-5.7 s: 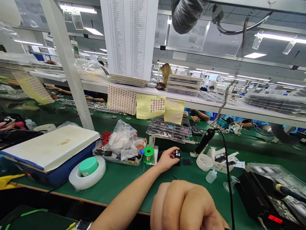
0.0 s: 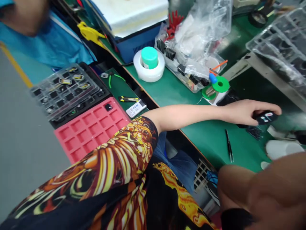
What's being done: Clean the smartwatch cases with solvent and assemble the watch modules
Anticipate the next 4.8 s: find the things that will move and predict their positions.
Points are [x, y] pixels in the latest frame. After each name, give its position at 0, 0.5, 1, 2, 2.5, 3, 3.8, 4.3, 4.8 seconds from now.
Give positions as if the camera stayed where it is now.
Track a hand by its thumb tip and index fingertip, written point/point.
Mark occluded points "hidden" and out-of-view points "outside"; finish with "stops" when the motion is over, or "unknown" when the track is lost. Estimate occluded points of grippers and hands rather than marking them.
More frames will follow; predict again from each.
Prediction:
left hand: [254, 122]/[281, 120] [261, 124]/[279, 124] [259, 122]/[281, 127] [262, 122]/[282, 121] [262, 127]/[282, 114] [259, 130]/[274, 115] [258, 130]/[272, 115] [261, 130]/[277, 115] [261, 131]/[278, 113]

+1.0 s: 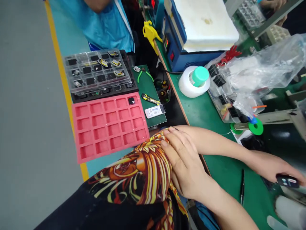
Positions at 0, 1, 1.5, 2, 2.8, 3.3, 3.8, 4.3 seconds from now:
black smartwatch module with lit screen: [288, 181] [301, 179] [302, 181] [294, 180] [291, 177] [294, 179] [292, 180] [296, 181]
left hand: [283, 179]/outside [290, 182]/outside [288, 186]/outside [283, 188]/[302, 179] [281, 187]/[299, 177] [286, 189]/[305, 181] [286, 190]/outside [291, 191]/outside

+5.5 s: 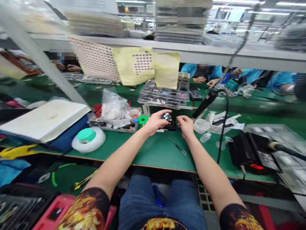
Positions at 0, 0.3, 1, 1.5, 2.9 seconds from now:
black smartwatch module with lit screen: [167, 117] [133, 135] [11, 191] [22, 182] [23, 183]
left hand: [169, 125]/[172, 112] [137, 143]/[138, 128] [5, 196]/[15, 180] [15, 185]/[22, 175] [15, 185]/[25, 176]

